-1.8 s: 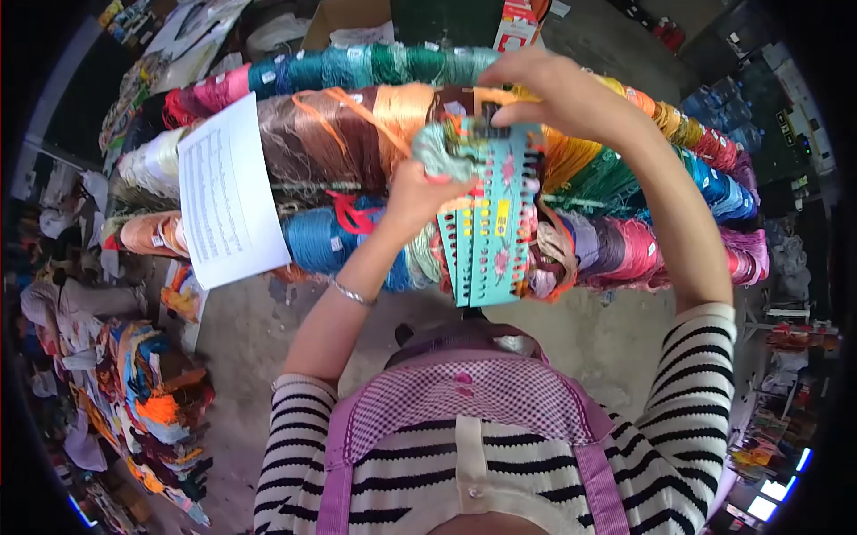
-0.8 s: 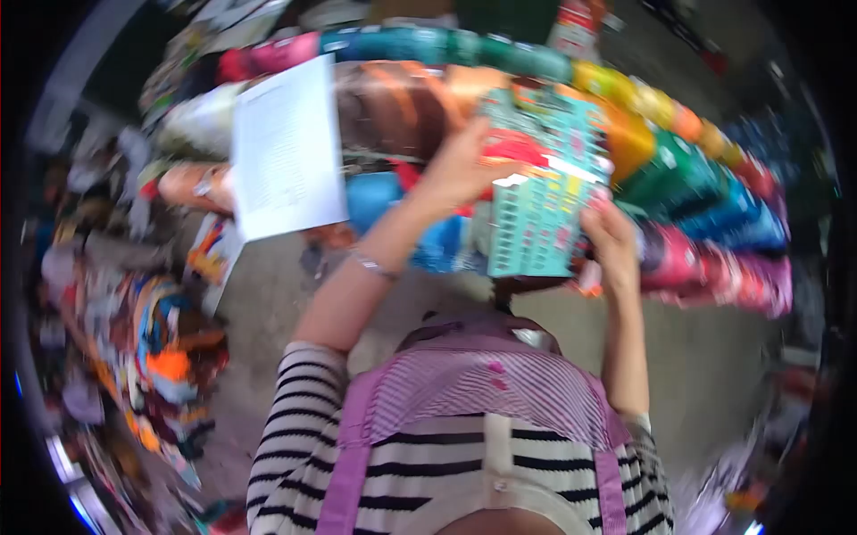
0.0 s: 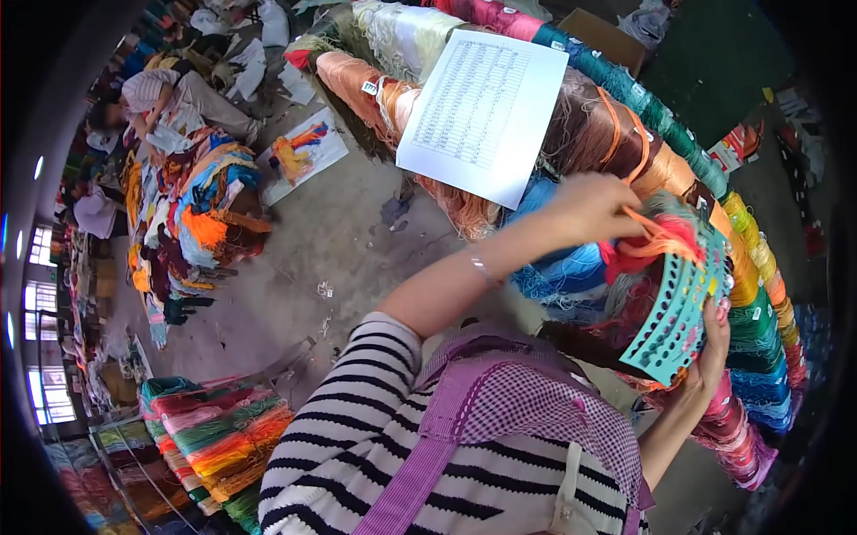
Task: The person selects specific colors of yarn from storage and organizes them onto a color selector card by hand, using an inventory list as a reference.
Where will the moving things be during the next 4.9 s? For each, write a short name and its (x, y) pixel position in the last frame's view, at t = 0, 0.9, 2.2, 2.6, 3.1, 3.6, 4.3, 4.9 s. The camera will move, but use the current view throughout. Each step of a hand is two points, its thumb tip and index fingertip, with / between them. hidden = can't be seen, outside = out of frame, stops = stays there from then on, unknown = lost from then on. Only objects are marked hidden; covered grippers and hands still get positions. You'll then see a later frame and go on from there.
turquoise color selector cards with yarn: (684, 294) (742, 317) (673, 304) (672, 306) (672, 307) (729, 484) (508, 215) (442, 275)
white printed inventory sheet: (483, 114) (486, 108) (499, 120) (499, 119) (489, 101) (440, 96) (261, 238) (258, 287)
left hand: (638, 237)/(635, 207) (418, 142)/(420, 143) (434, 162)/(441, 155) (445, 165)/(450, 151) (435, 163)/(438, 146) (400, 173)/(401, 156) (284, 318)/(278, 305) (296, 378)/(278, 356)

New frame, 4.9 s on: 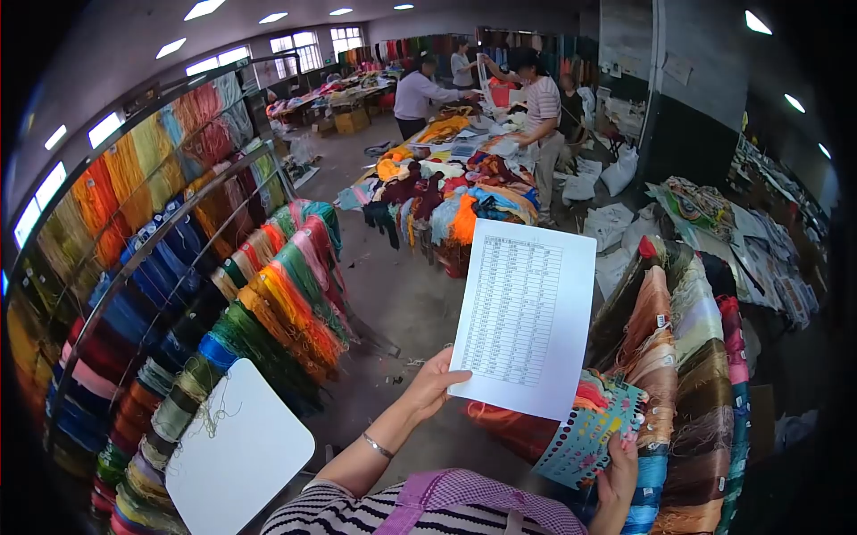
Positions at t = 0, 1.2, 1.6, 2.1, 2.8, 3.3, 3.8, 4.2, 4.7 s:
turquoise color selector cards with yarn: (593, 435) (577, 324) (537, 257) (491, 189) (427, 171) (358, 156) (316, 147) (311, 135) (317, 119)
white printed inventory sheet: (525, 318) (524, 285) (490, 245) (465, 214) (400, 187) (348, 167) (301, 160) (295, 146) (302, 130)
left hand: (471, 374)/(476, 352) (475, 317)/(486, 306) (449, 280)/(456, 274) (391, 185)/(393, 183) (371, 115)/(369, 119) (341, 115)/(342, 110) (305, 105)/(307, 101) (284, 114)/(285, 115) (276, 150)/(278, 150)
right hand: (616, 433)/(615, 418) (572, 324)/(569, 321) (519, 261)/(525, 255) (482, 199)/(482, 198) (418, 178)/(418, 178) (353, 159)/(352, 162) (310, 150)/(311, 152) (305, 138)/(306, 138) (312, 124)/(314, 123)

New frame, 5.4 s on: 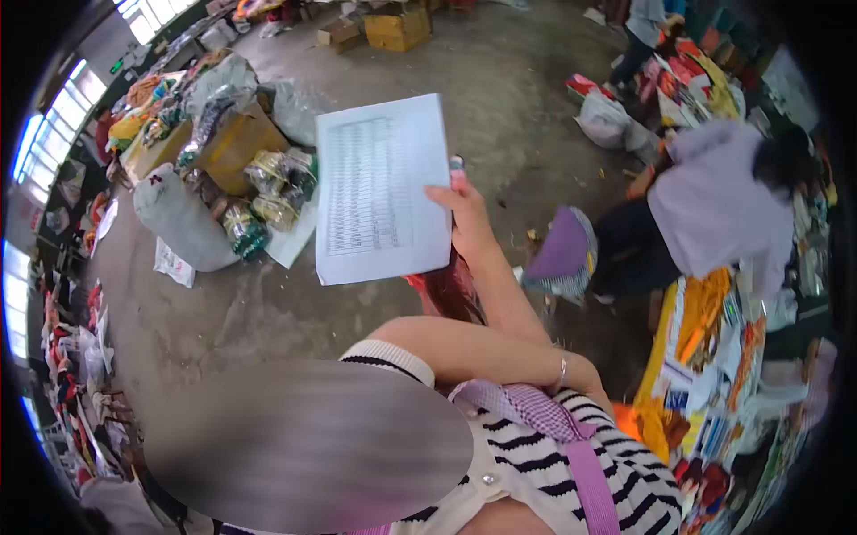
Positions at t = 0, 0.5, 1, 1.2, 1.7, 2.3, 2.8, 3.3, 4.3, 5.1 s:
turquoise color selector cards with yarn: (453, 267) (452, 23) (438, 38) (432, 16) outside outside outside outside outside outside
white printed inventory sheet: (383, 190) (401, 24) (407, 19) (403, 1) outside outside outside outside outside outside
left hand: (622, 409)/(615, 414) (586, 172)/(593, 183) (542, 29)/(533, 48) (528, 7)/(522, 28) outside/(443, 1) outside outside outside outside outside
right hand: (432, 189)/(431, 180) (437, 30)/(437, 24) (429, 7)/(429, 6) outside outside outside outside outside outside outside

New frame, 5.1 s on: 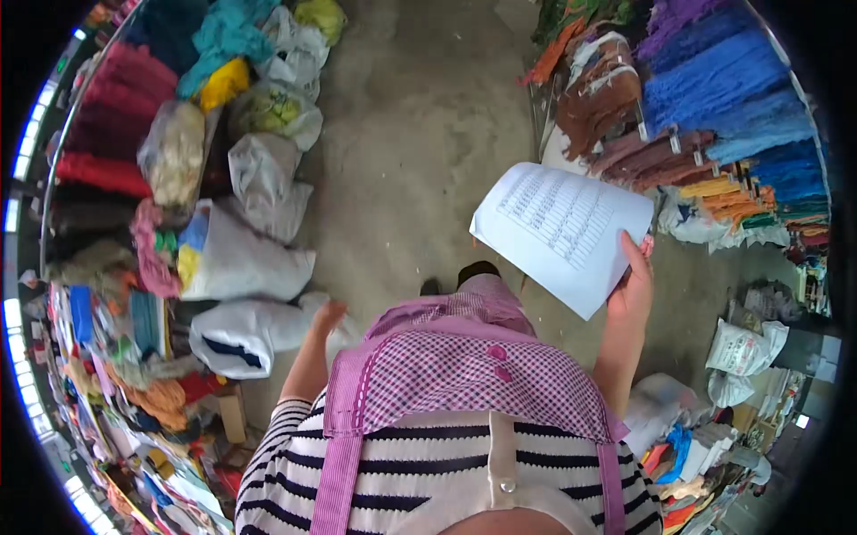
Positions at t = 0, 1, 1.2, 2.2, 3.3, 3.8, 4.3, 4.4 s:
turquoise color selector cards with yarn: (645, 243) outside outside hidden outside outside outside outside
white printed inventory sheet: (562, 234) outside outside hidden outside outside outside outside
left hand: (345, 312)/(342, 310) outside outside unknown
right hand: (625, 234)/(633, 221) outside outside unknown

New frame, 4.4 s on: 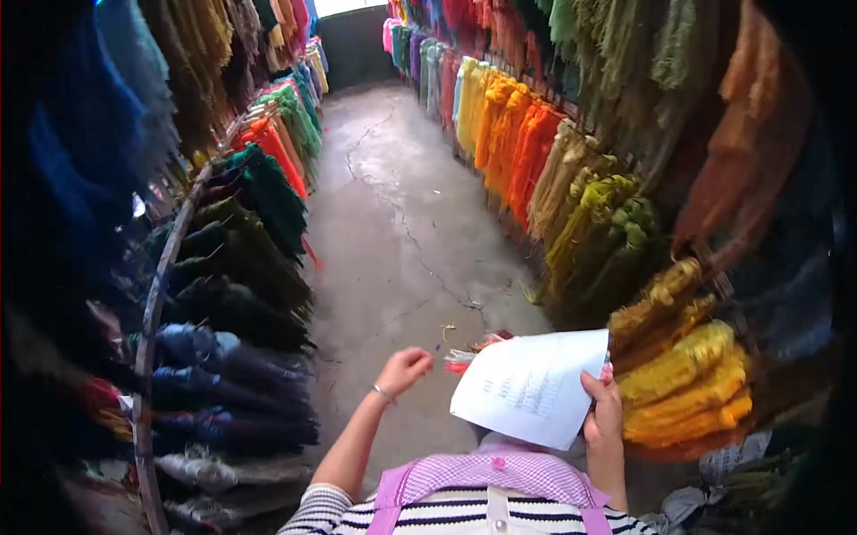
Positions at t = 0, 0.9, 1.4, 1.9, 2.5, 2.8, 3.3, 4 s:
turquoise color selector cards with yarn: (607, 372) (484, 133) (430, 96) (408, 73) (394, 62) (388, 59) (378, 44) (311, 42)
white printed inventory sheet: (532, 388) (426, 111) (394, 76) (376, 57) (364, 47) (336, 54) (318, 43) (307, 49)
left hand: (430, 364)/(432, 367) (363, 216)/(362, 223) (374, 77)/(376, 82) (360, 61)/(362, 65) (356, 49)/(355, 50) (335, 56)/(334, 57) (322, 46)/(321, 45) (311, 51)/(307, 52)
right hand: (586, 377)/(591, 362) (449, 98)/(452, 98) (410, 66)/(409, 67) (388, 53)/(388, 53) (381, 40)/(382, 41) (378, 38)/(379, 39) (369, 30)/(369, 30) (323, 23)/(319, 24)

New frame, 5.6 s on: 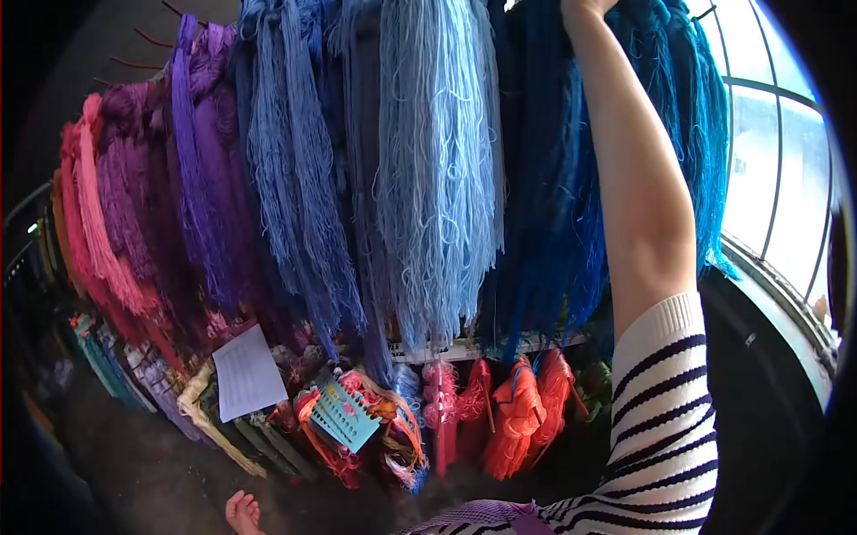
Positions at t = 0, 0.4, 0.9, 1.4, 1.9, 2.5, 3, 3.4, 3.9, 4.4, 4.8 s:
bright blue yarn skein: hidden hidden (323, 442) (258, 444) (257, 437) (269, 452) (251, 468) (265, 454) (284, 467) (258, 453) (252, 460)

